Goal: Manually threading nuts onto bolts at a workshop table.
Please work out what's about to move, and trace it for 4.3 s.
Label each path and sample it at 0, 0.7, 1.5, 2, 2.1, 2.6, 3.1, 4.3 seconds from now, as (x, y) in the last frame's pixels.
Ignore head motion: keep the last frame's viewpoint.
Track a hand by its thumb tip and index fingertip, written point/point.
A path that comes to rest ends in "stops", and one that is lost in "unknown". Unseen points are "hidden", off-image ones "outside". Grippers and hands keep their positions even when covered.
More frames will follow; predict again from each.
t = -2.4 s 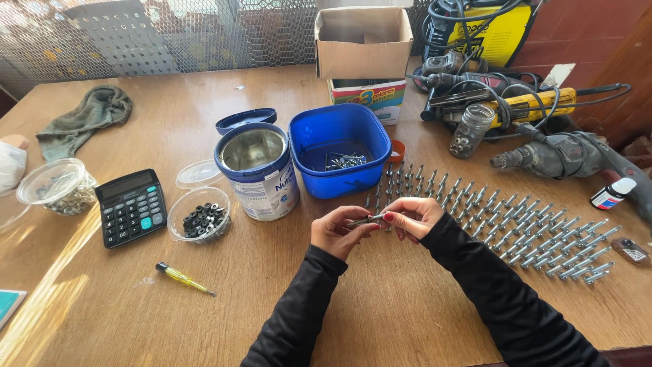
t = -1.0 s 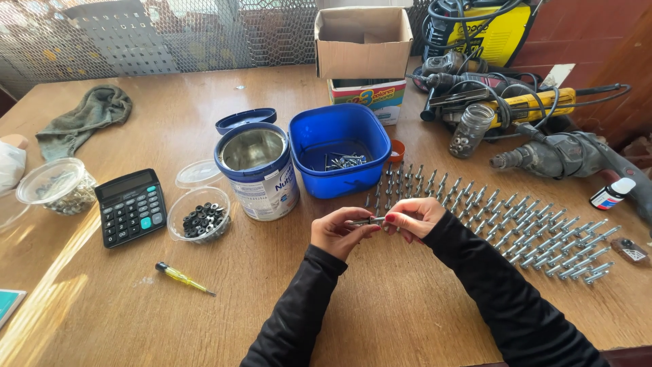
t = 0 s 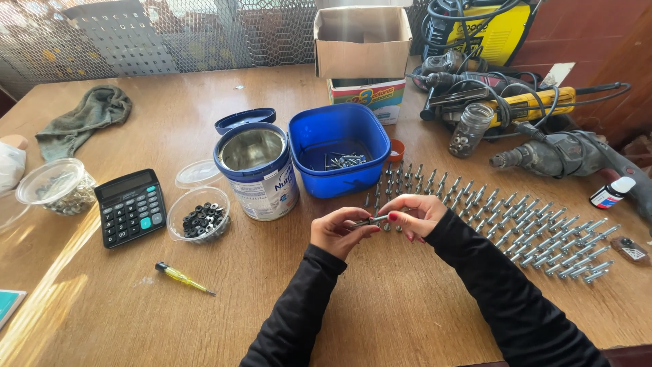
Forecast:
right hand: (390, 214)/(384, 211) (383, 222)/(385, 213) (392, 200)/(388, 229) (386, 223)/(384, 213) (385, 220)/(384, 211) (387, 219)/(384, 219) (387, 210)/(387, 230) (394, 200)/(388, 228)

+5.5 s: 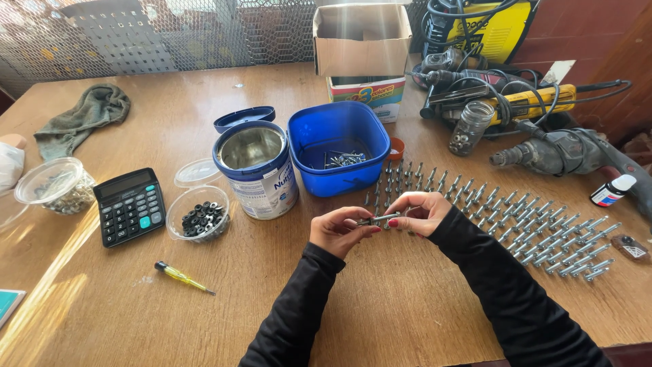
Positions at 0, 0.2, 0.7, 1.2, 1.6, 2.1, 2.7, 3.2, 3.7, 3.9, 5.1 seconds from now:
right hand: (387, 223)/(386, 212) (392, 200)/(383, 230) (386, 215)/(384, 225) (382, 211)/(382, 224) (383, 206)/(381, 228) (380, 218)/(379, 217) (380, 212)/(381, 226) (383, 207)/(384, 230) (384, 209)/(385, 227) (383, 207)/(385, 229) (387, 199)/(383, 228)

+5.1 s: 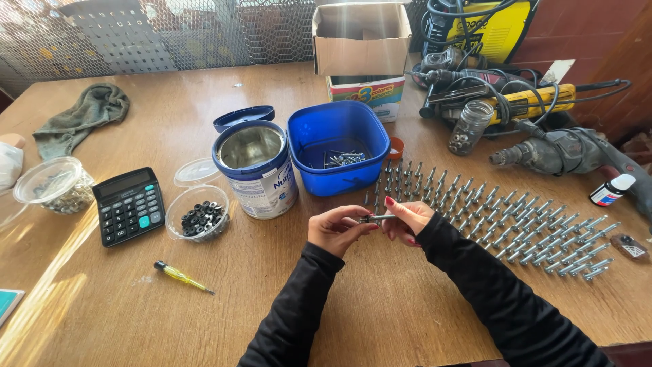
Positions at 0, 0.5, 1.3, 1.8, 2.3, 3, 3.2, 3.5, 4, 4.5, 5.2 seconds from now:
silver bolt: (380, 217) (374, 217) (374, 211) (379, 204) (385, 174) (350, 140) hidden hidden hidden hidden hidden
small metal nut: (366, 218) (365, 217) (359, 211) (315, 197) hidden hidden hidden hidden hidden hidden hidden
blue and white tin can with hinged lid: (257, 172) (257, 172) (257, 172) (257, 172) (257, 172) (257, 172) (256, 168) (253, 164) (258, 187) (254, 189) (245, 176)
left hand: (377, 224)/(370, 210) (377, 223)/(368, 211) (364, 210)/(355, 202) (303, 190)/(323, 196) (200, 210)/(204, 210) (263, 182)/(247, 158) (261, 188)/(255, 171) (249, 200)/(261, 190) (277, 249)/(289, 230) (275, 246)/(285, 229) (247, 200)/(246, 192)
right hand: (386, 198)/(382, 227) (381, 217)/(381, 213) (379, 213)/(383, 209) (386, 204)/(389, 202) (393, 168)/(391, 169) (351, 141)/(348, 133) (353, 150)/(350, 145) (345, 144)/(349, 142) (272, 212)/(276, 211) (265, 211)/(270, 203) (273, 131)/(267, 127)

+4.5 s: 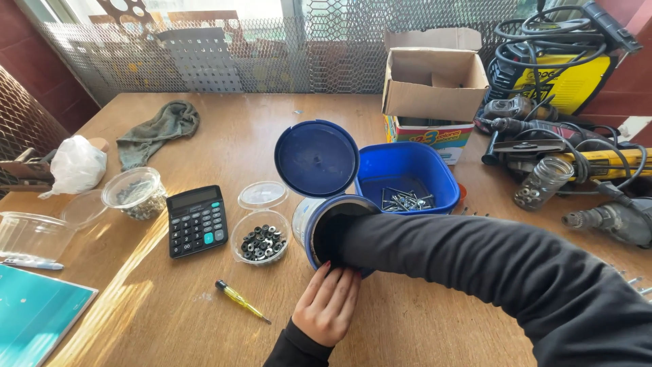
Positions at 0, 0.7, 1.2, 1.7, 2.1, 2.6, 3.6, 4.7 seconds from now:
blue and white tin can with hinged lid: (331, 230) (316, 212) (322, 211) stops
long silver bolt: hidden (348, 174) (469, 206) (440, 247) (438, 257) (431, 255) stops
left hand: (350, 295)/(358, 276) (314, 236)/(316, 228) (316, 220)/(320, 210) (430, 244)/(431, 233) (421, 253)/(425, 274) (413, 247)/(418, 276) stops
right hand: (319, 242)/(323, 234) (362, 179)/(356, 174) (495, 215)/(483, 201) (445, 251)/(441, 241) (444, 255)/(438, 244) (448, 253)/(442, 251) (446, 254)/(442, 253) (440, 260)/(440, 248)

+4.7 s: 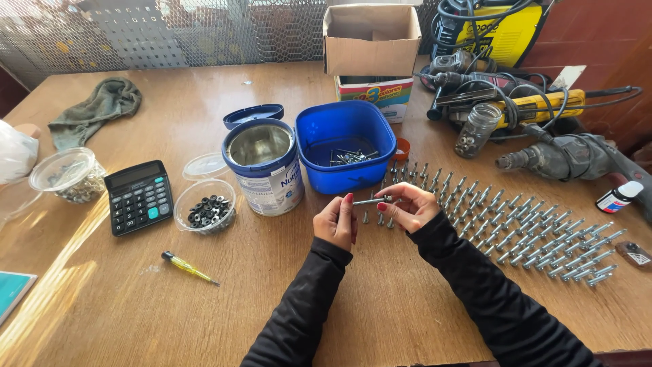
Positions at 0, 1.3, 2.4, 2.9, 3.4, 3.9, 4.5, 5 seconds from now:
right hand: (379, 206)/(380, 195) (377, 206)/(378, 197) (375, 212)/(379, 188) (380, 199)/(380, 208) (379, 203)/(380, 204) (376, 207)/(378, 194) stops

